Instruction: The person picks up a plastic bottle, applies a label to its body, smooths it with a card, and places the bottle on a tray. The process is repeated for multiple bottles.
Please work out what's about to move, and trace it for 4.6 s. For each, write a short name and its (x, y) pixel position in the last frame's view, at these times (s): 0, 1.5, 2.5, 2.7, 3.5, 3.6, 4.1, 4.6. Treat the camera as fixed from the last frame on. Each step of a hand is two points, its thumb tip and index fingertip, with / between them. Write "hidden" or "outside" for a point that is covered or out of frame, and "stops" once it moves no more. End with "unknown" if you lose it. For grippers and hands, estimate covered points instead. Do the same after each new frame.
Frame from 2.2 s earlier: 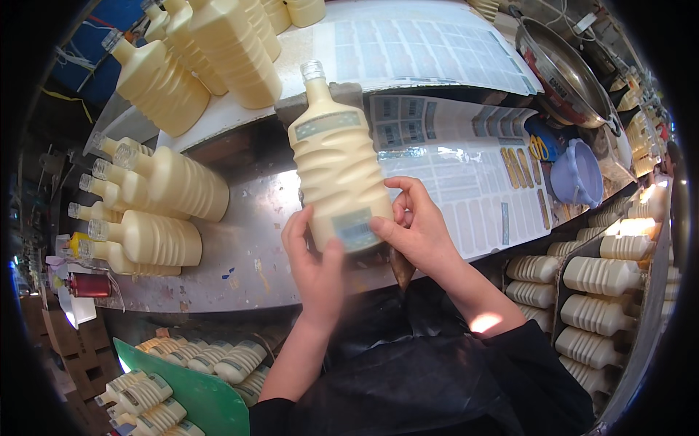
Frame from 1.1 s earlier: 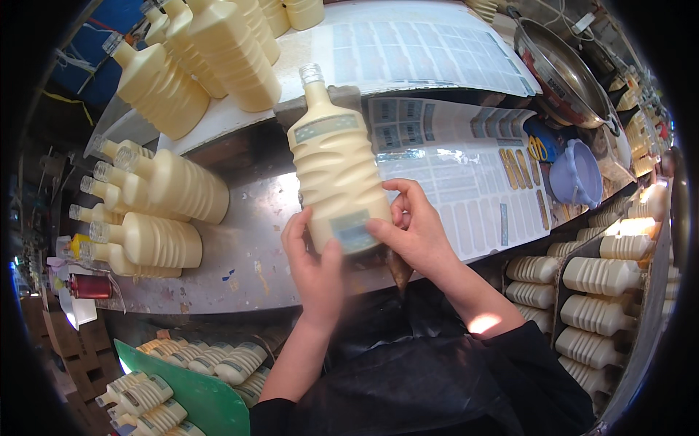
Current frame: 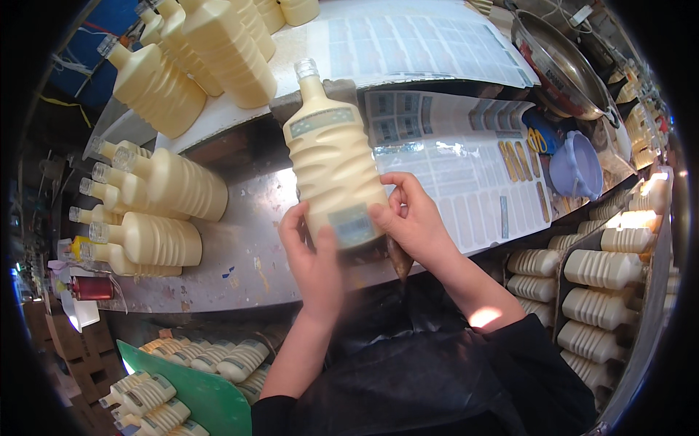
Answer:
cream ribbed bottle with blue-grey labels: (333, 167) (336, 167) (341, 163) (344, 162) (354, 153) (352, 156) (339, 166) (331, 170)
brown smoothing card: (400, 255) hidden (402, 208) (407, 192) (368, 240) (373, 220) (395, 226) (420, 184)
left hand: (331, 228)/(305, 206) (300, 232)/(307, 208) (347, 232)/(319, 204) (347, 223)/(321, 198) (335, 236)/(339, 202) (334, 241)/(337, 206) (338, 236)/(302, 201) (321, 224)/(289, 192)
right hand: (364, 216)/(381, 183) (348, 274)/(332, 261) (404, 204)/(411, 181) (406, 196)/(410, 178) (376, 249)/(365, 234) (377, 224)/(372, 209) (399, 218)/(408, 195) (431, 182)/(433, 161)

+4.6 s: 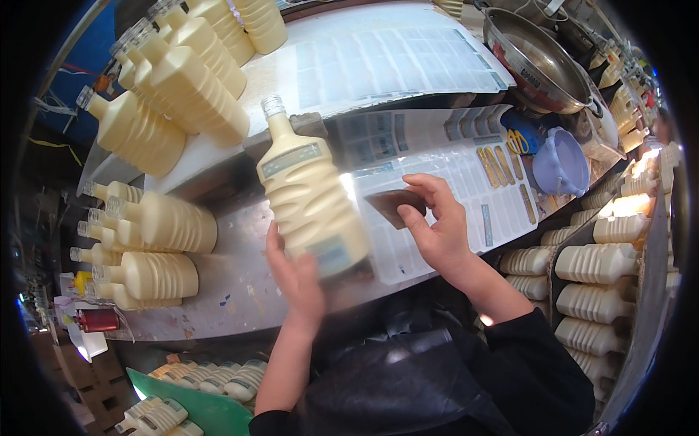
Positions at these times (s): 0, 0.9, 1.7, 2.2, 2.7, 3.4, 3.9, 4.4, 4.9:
cream ribbed bottle with blue-grey labels: (309, 199) (310, 199) (314, 200) (301, 232) (317, 296) outside outside outside outside
brown smoothing card: (394, 206) hidden hidden (337, 181) (362, 210) (266, 218) (277, 197) (283, 219) (293, 257)
left hand: (303, 253)/(272, 223) (299, 271)/(270, 242) (253, 149)/(276, 151) (267, 184)/(275, 173) (332, 340)/(299, 334) outside outside outside (148, 345)/(125, 340)
right hand: (406, 204)/(405, 182) (362, 294)/(346, 291) (345, 212)/(323, 200) (346, 174)/(349, 151) (368, 204)/(373, 172) (259, 210)/(249, 190) (266, 189)/(257, 177) (273, 212)/(266, 198) (289, 245)/(275, 234)

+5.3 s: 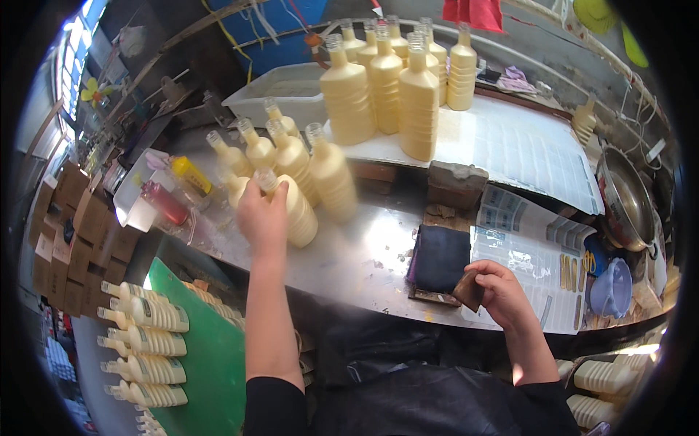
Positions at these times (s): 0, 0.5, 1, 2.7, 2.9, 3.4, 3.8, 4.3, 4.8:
cream ribbed bottle: (288, 208) (431, 235) (434, 231) (427, 230) (430, 229) (432, 227) (428, 226) (439, 226) (453, 225)
brown smoothing card: (471, 290) (470, 294) (550, 254) hidden hidden hidden hidden hidden (525, 276)
gold label strip: (564, 271) (564, 271) (564, 271) (564, 271) (564, 271) (564, 267) (559, 307) (558, 320) (501, 223)
left hand: (283, 187)/(265, 184) (430, 160)/(433, 152) (440, 231)/(415, 189) (428, 239)/(412, 203) (426, 236)/(411, 203) (423, 233)/(410, 206) (419, 233)/(406, 204) (431, 235)/(416, 206) (448, 240)/(436, 193)
right hand: (476, 280)/(467, 269) (448, 262)/(454, 231) (551, 216)/(544, 215) (543, 312)/(545, 307) (531, 333)/(538, 323) (556, 303)/(556, 289) (546, 342)/(552, 330) (556, 333)/(549, 342) (506, 235)/(507, 234)

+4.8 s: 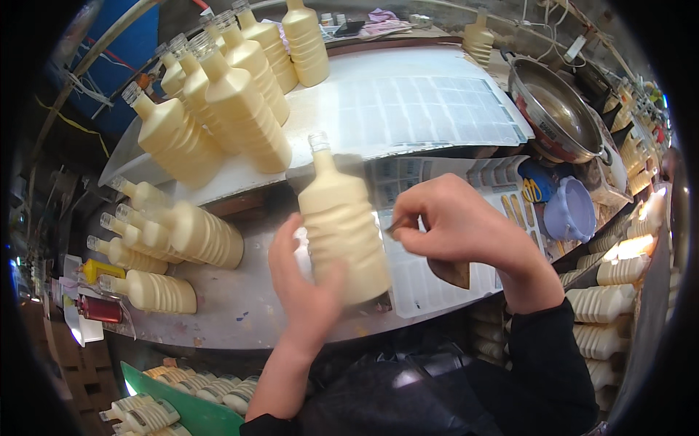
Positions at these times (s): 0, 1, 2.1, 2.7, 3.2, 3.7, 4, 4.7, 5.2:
brown smoothing card: (450, 270) (381, 253) (388, 246) (386, 250) (394, 243) (389, 245) (396, 239) (391, 244) (386, 248)
gold label strip: (390, 230) (305, 202) (333, 203) stops
left hand: (339, 259)/(301, 215) (299, 198)/(293, 195) (308, 196)/(317, 192) (325, 201)/(310, 191) (318, 201)/(310, 191) (324, 199)/(309, 190) stops
right hand: (408, 231)/(409, 227) (338, 207)/(358, 190) (355, 188)/(356, 187) (342, 200)/(356, 188) (354, 191)/(351, 187) (352, 193)/(352, 190) (358, 185)/(351, 186) (354, 194)/(352, 190) (345, 193)/(358, 193)

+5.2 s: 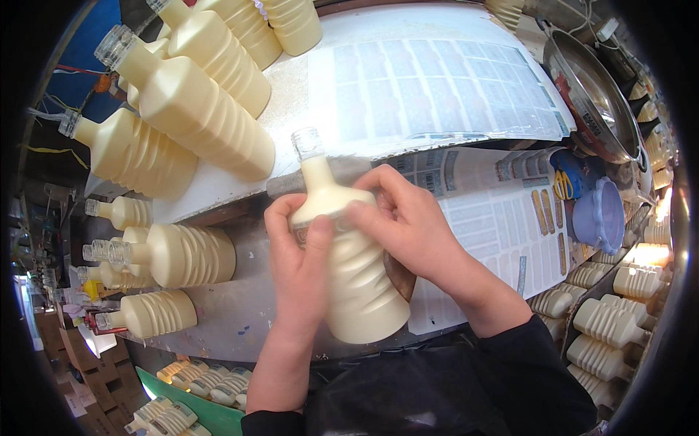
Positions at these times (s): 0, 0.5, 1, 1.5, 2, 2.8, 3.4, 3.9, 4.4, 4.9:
brown smoothing card: (401, 277) (409, 271) (406, 272) (413, 267) (408, 273) (416, 264) (407, 270) stops
right hand: (347, 210)/(366, 198) (358, 199)/(359, 195) (355, 207)/(359, 196) (365, 198)/(357, 191) (362, 203)/(354, 194) (370, 192)/(357, 191) (362, 206)/(359, 194) (364, 206)/(358, 194) (363, 200)/(354, 195) (361, 201)/(354, 193)

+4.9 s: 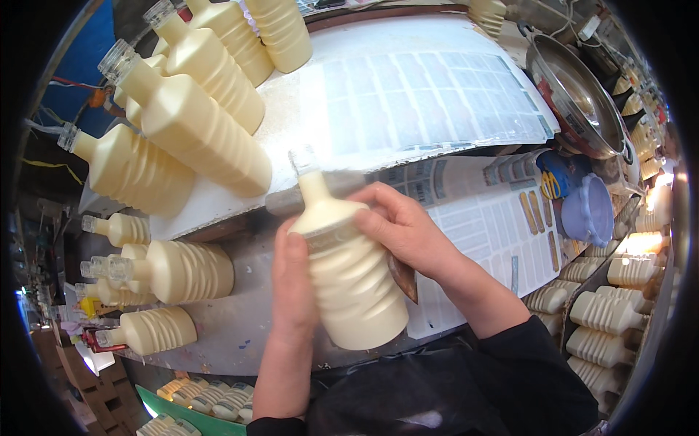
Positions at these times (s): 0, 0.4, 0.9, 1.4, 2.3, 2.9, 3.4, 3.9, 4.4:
brown smoothing card: (404, 278) (403, 272) (364, 208) (397, 207) (402, 278) (417, 264) (408, 264) (396, 272) (396, 269)
gold label strip: (332, 233) (334, 234) (331, 233) (334, 230) (350, 226) (347, 228) (332, 233) stops
left hand: (286, 232)/(310, 214) (288, 230)/(314, 214) (258, 235)/(293, 216) (312, 254)/(317, 231) (372, 273)/(323, 237) (352, 277)/(319, 233) (310, 250)/(288, 214) (314, 227)/(295, 216) (303, 224)/(300, 216)
right hand: (356, 212)/(348, 206) (356, 211)/(347, 207) (367, 207)/(359, 174) (403, 201)/(399, 178) (362, 231)/(369, 200) (390, 208)/(368, 209) (370, 209)/(348, 208) (346, 217)/(342, 223) (352, 209)/(344, 222)

